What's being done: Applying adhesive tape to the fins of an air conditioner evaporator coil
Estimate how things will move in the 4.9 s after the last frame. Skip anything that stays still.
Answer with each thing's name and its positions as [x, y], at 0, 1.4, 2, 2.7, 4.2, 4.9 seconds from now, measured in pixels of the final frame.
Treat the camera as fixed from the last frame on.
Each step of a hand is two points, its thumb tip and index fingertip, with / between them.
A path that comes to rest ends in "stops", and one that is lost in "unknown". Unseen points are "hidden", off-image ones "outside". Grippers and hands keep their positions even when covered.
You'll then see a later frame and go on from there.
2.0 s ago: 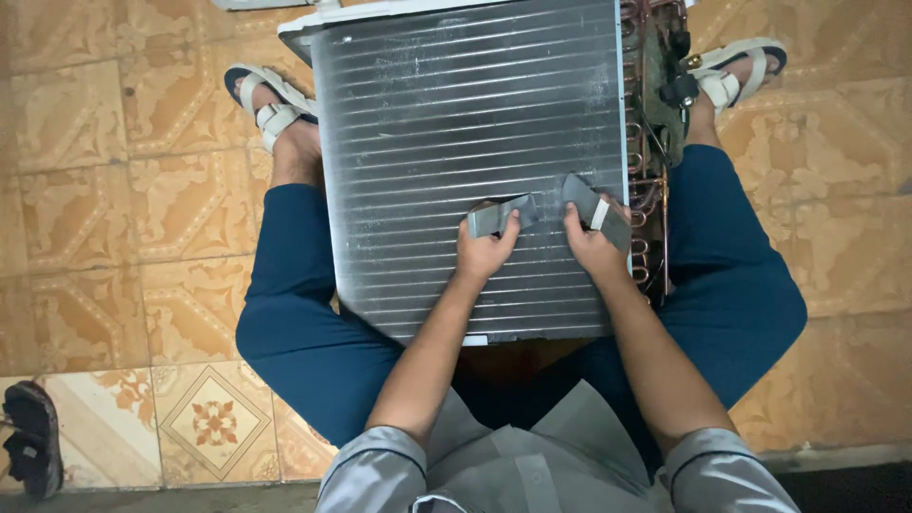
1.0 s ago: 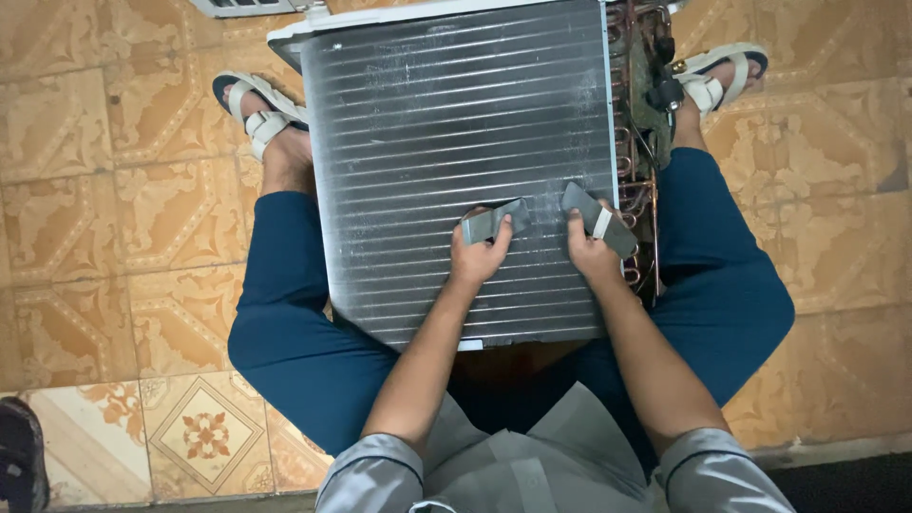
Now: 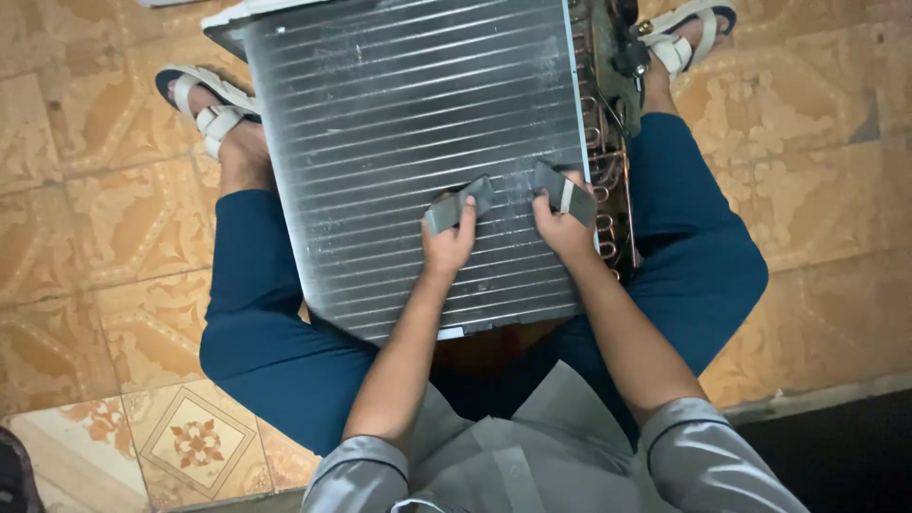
plain gray metal strip: [459, 204] [498, 194] stops
left hand: [470, 200]/[469, 205] [514, 192]/[504, 209] [510, 193]/[501, 216] stops

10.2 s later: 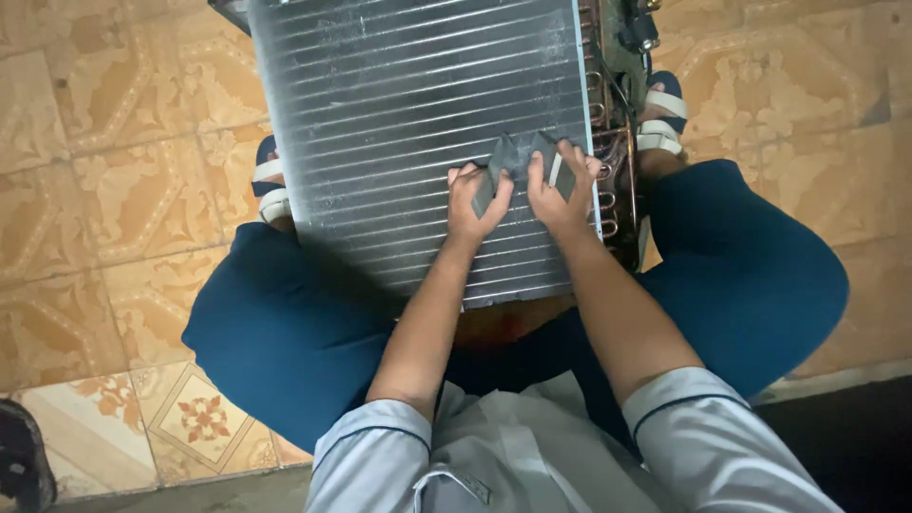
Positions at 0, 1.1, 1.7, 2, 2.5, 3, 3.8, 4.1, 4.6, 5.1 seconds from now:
plain gray metal strip: [492, 175] [469, 152] [444, 129] [450, 136] [460, 148] [477, 134] [499, 151] [516, 154] stops
gray metal strip with white band: [553, 167] [610, 88] [568, 76] [558, 86] [575, 143] [562, 125] stops
left hand: [506, 173]/[498, 199] [438, 167]/[478, 114] [450, 135]/[429, 160] [462, 123]/[481, 107] [472, 145]/[490, 142] [456, 125]/[478, 112] [468, 161]/[495, 147] [483, 174]/[507, 162] [491, 172]/[510, 170] [496, 175]/[509, 164]
right hand: [537, 154]/[562, 147] [629, 109]/[644, 109] [582, 98]/[586, 94] [555, 89]/[562, 88] [563, 135]/[546, 113] [563, 142]/[558, 113] [593, 146]/[585, 116] [596, 152]/[590, 122] [599, 138]/[586, 114] [598, 123]/[590, 113]

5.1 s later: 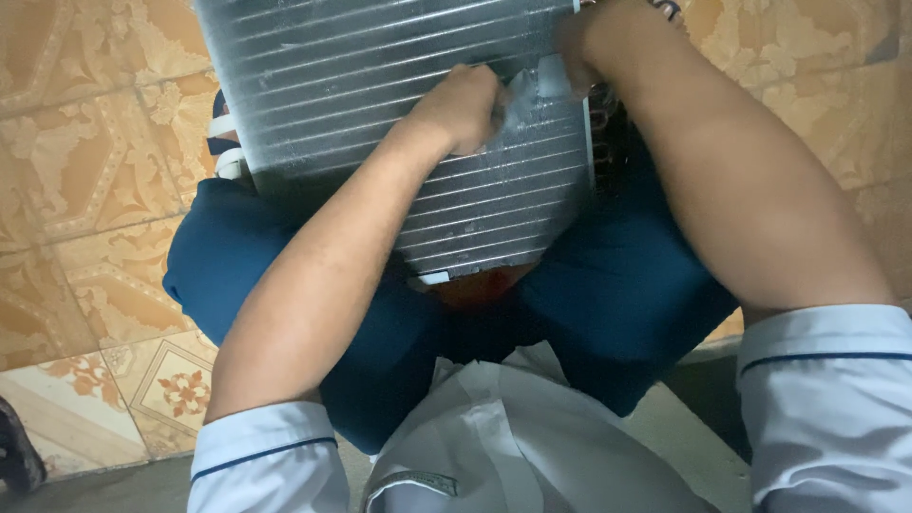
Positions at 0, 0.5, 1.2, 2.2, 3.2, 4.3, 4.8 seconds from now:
left hand: [486, 124]/[500, 112] [486, 123]/[496, 126] [489, 117]/[497, 119] [476, 110]/[491, 104] [479, 112]/[486, 103] [465, 118]/[480, 111] [471, 116]/[483, 105]
right hand: [595, 69]/[585, 59] [584, 92]/[583, 84] [569, 99]/[571, 74] [592, 105]/[599, 79] [581, 118]/[601, 86] [578, 109]/[585, 79] [575, 104]/[584, 78]

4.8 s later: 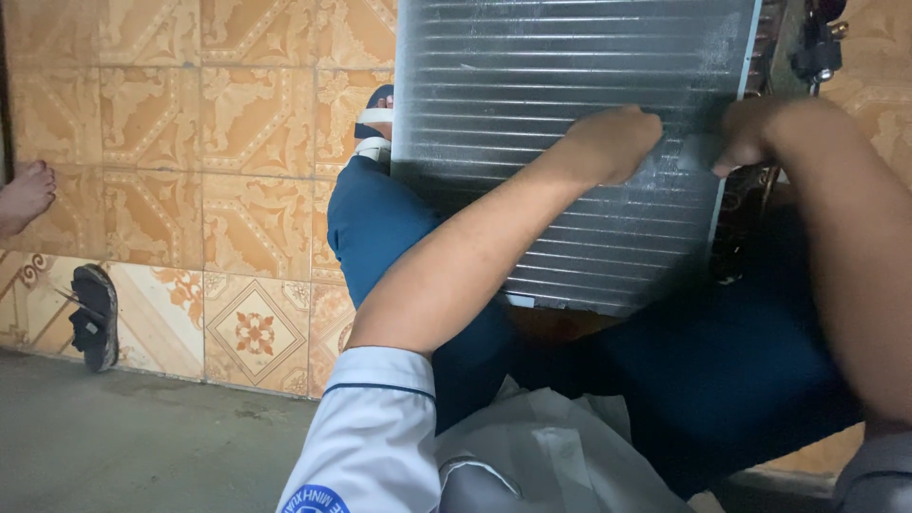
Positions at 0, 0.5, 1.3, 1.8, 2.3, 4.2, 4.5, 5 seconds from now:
plain gray metal strip: hidden hidden hidden hidden [657, 154] [607, 120] [609, 195] [614, 184]
gray metal strip with white band: [707, 151] [705, 152] [704, 156] [701, 153] [703, 155] [802, 114] [705, 235] [686, 172]
left hand: [630, 155]/[644, 149] [621, 153]/[636, 153] [617, 159]/[631, 156] [607, 161]/[625, 157] [615, 159]/[629, 157] [586, 142]/[600, 119] [571, 228]/[587, 161] [577, 211]/[591, 180]
right hand: [728, 172]/[740, 152] [725, 179]/[738, 154] [726, 180]/[737, 152] [732, 177]/[730, 151] [729, 179]/[742, 159] [781, 153]/[800, 115] [701, 274]/[722, 239] [717, 185]/[723, 188]

